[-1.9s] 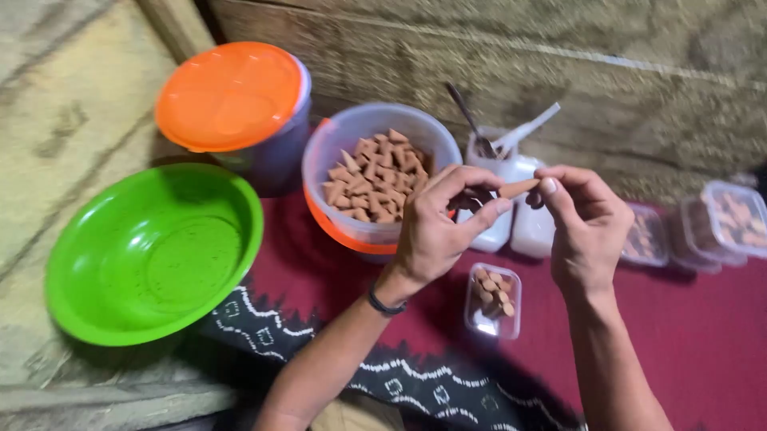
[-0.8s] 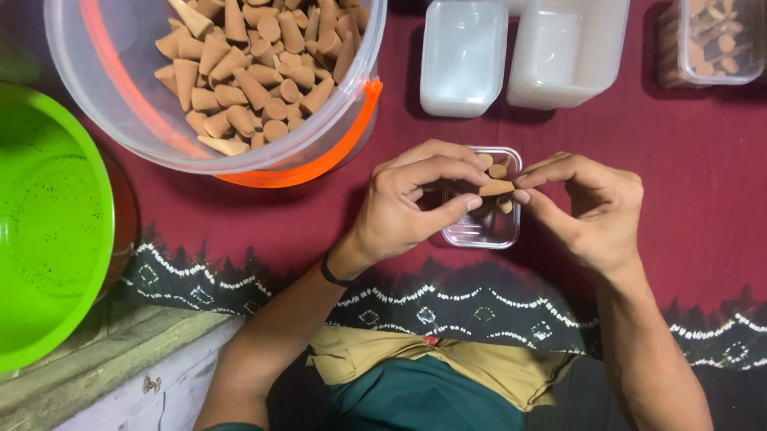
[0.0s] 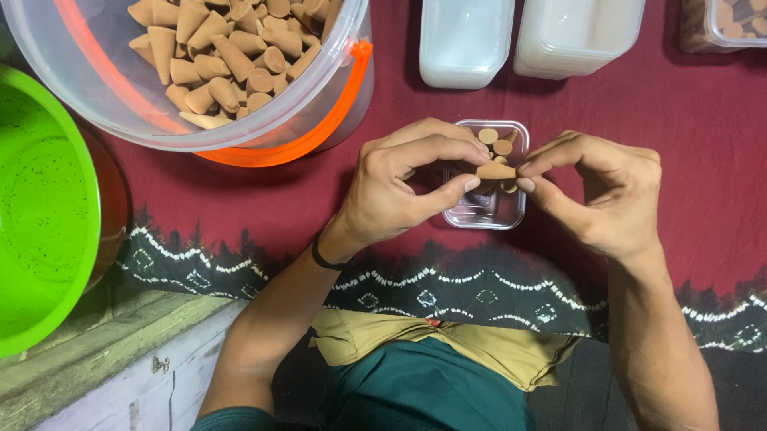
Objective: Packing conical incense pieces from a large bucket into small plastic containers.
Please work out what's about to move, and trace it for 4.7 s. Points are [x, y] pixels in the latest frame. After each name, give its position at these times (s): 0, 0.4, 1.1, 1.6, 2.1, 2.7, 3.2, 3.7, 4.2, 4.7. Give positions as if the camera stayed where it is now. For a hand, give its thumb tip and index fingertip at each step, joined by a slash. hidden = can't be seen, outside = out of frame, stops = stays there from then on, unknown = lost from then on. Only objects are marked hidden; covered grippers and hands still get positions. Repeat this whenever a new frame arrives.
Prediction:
tan incense cone: [495, 171] [496, 172] [496, 171] [483, 200] [476, 196] [476, 196] [477, 171] [480, 156] [491, 180] [490, 182]
left hand: [477, 172]/[483, 160] [478, 176]/[479, 152] [475, 174]/[480, 159] [486, 197]/[496, 192] [479, 192]/[488, 186] [477, 192]/[488, 189] [454, 176]/[461, 161] [467, 176]/[460, 168] [488, 190]/[478, 186] [492, 197]/[493, 166]
right hand: [517, 177]/[526, 174] [519, 175]/[528, 169] [524, 170]/[534, 160] [543, 142]/[554, 140] [541, 143]/[548, 142] [540, 145]/[547, 141] [535, 153]/[543, 148] [525, 162]/[531, 150] [500, 182]/[506, 168] [497, 185]/[504, 170]

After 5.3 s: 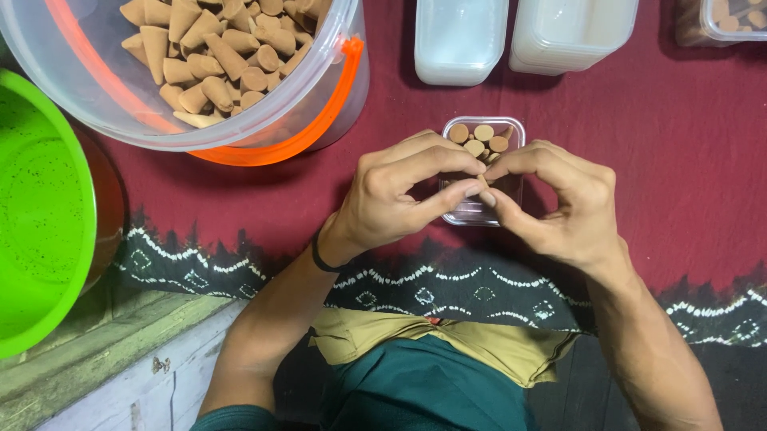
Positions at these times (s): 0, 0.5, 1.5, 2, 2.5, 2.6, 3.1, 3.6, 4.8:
tan incense cone: [482, 182] [475, 199] hidden hidden hidden hidden hidden hidden hidden
left hand: [478, 181]/[479, 170] [483, 193]/[479, 198] [475, 187]/[474, 189] [469, 185]/[472, 187] [472, 187]/[473, 185] [473, 187]/[474, 185] [460, 172]/[468, 163] [395, 235]/[398, 232] outside
right hand: [479, 187]/[491, 174] [531, 141]/[535, 144] [516, 145]/[520, 150] [514, 147]/[519, 152] [511, 147]/[513, 150] [511, 147]/[513, 150] [506, 155]/[509, 152] [501, 143]/[499, 137] outside

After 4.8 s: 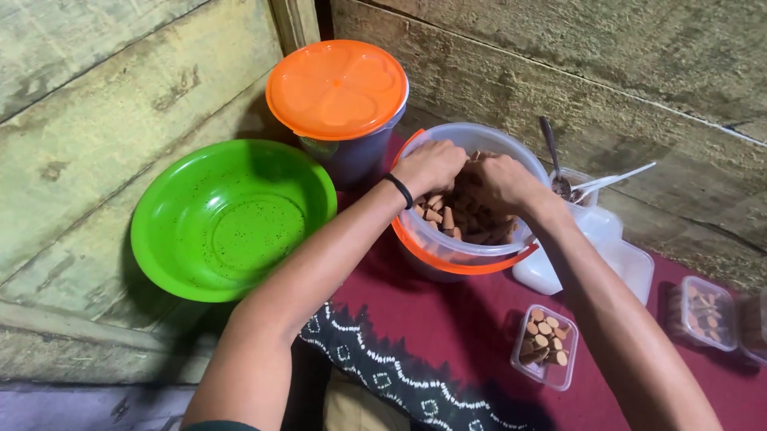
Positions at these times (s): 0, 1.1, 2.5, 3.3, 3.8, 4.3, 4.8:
tan incense cone: hidden hidden [582, 344] [589, 358] [597, 361] [599, 361] [586, 340]
tan incense cone: hidden hidden [595, 351] [597, 354] [596, 356] [590, 361] [583, 363]
left hand: [444, 180]/[450, 172] [486, 171]/[483, 166] [581, 339]/[585, 329] [592, 356]/[591, 344] [590, 360]/[593, 349] [600, 371]/[594, 358] [587, 362]/[587, 353]
right hand: [473, 190]/[469, 178] [494, 166]/[491, 156] [579, 365]/[579, 327] [580, 360]/[577, 344] [582, 362]/[582, 350] [577, 372]/[578, 350] [576, 371]/[580, 352]

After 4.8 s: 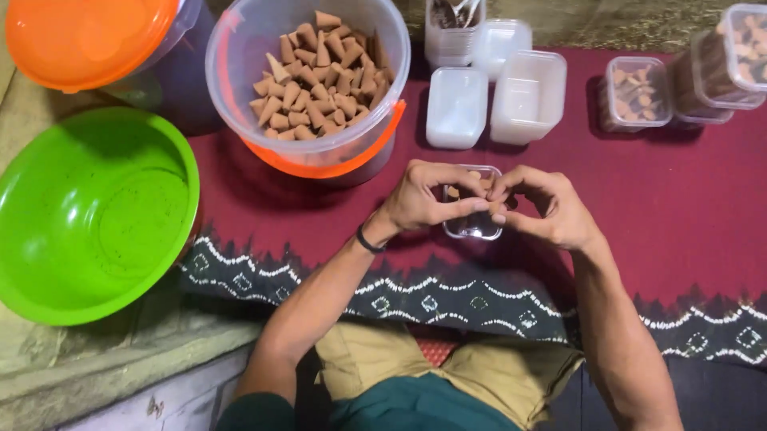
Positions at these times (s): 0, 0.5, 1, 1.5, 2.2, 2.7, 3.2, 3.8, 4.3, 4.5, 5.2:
tan incense cone: [484, 186] [472, 175] stops
tan incense cone: [496, 207] [497, 203] [483, 214] [483, 214] [481, 215] [480, 217] [476, 217] [475, 218] [475, 218] [475, 218] hidden
left hand: [490, 207]/[488, 198] [470, 176]/[472, 177] stops
right hand: [491, 218]/[491, 198] [495, 215]/[497, 196] [478, 223]/[480, 207] [483, 220]/[485, 207] [484, 223]/[484, 209] stops

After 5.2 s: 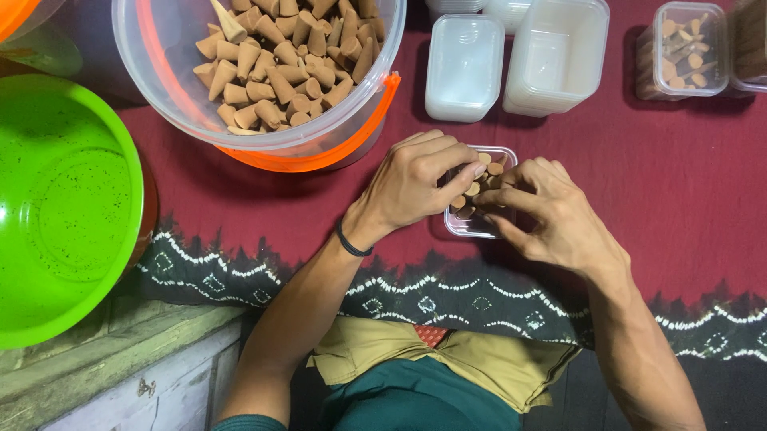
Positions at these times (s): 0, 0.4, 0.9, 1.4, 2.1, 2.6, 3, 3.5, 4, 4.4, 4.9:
left hand: [478, 166]/[478, 164] [477, 166]/[476, 164] [478, 165]/[477, 163] [477, 166]/[476, 164] [476, 163]/[475, 160] [415, 236]/[414, 210] outside [242, 19]/[238, 6] outside [305, 31]/outside [516, 206]/[537, 183]
right hand: [490, 216]/[486, 204] [489, 216]/[488, 204] [489, 217]/[486, 203] [487, 217]/[486, 203] [499, 199]/[495, 183] [515, 111]/[508, 86] [253, 12]/outside [261, 31]/[285, 13] outside outside [529, 199]/[525, 175]

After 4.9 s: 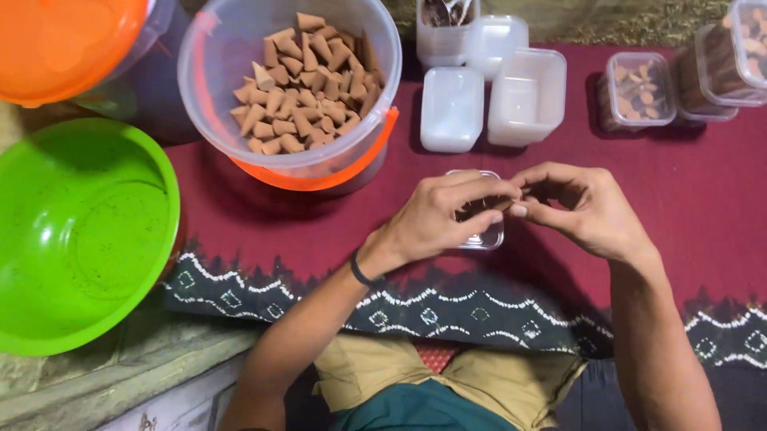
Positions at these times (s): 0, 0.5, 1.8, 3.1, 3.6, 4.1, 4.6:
tan incense cone: [518, 199] [505, 203] [504, 223] [495, 232] [491, 233] stops
left hand: [501, 213]/[516, 192] [492, 209]/[490, 205] [462, 190]/[466, 185] [475, 234]/[478, 224] [472, 233]/[474, 226] stops
right hand: [513, 210]/[508, 191] [508, 214]/[509, 198] [509, 227]/[506, 216] [494, 236]/[492, 226] [491, 238]/[488, 228] stops

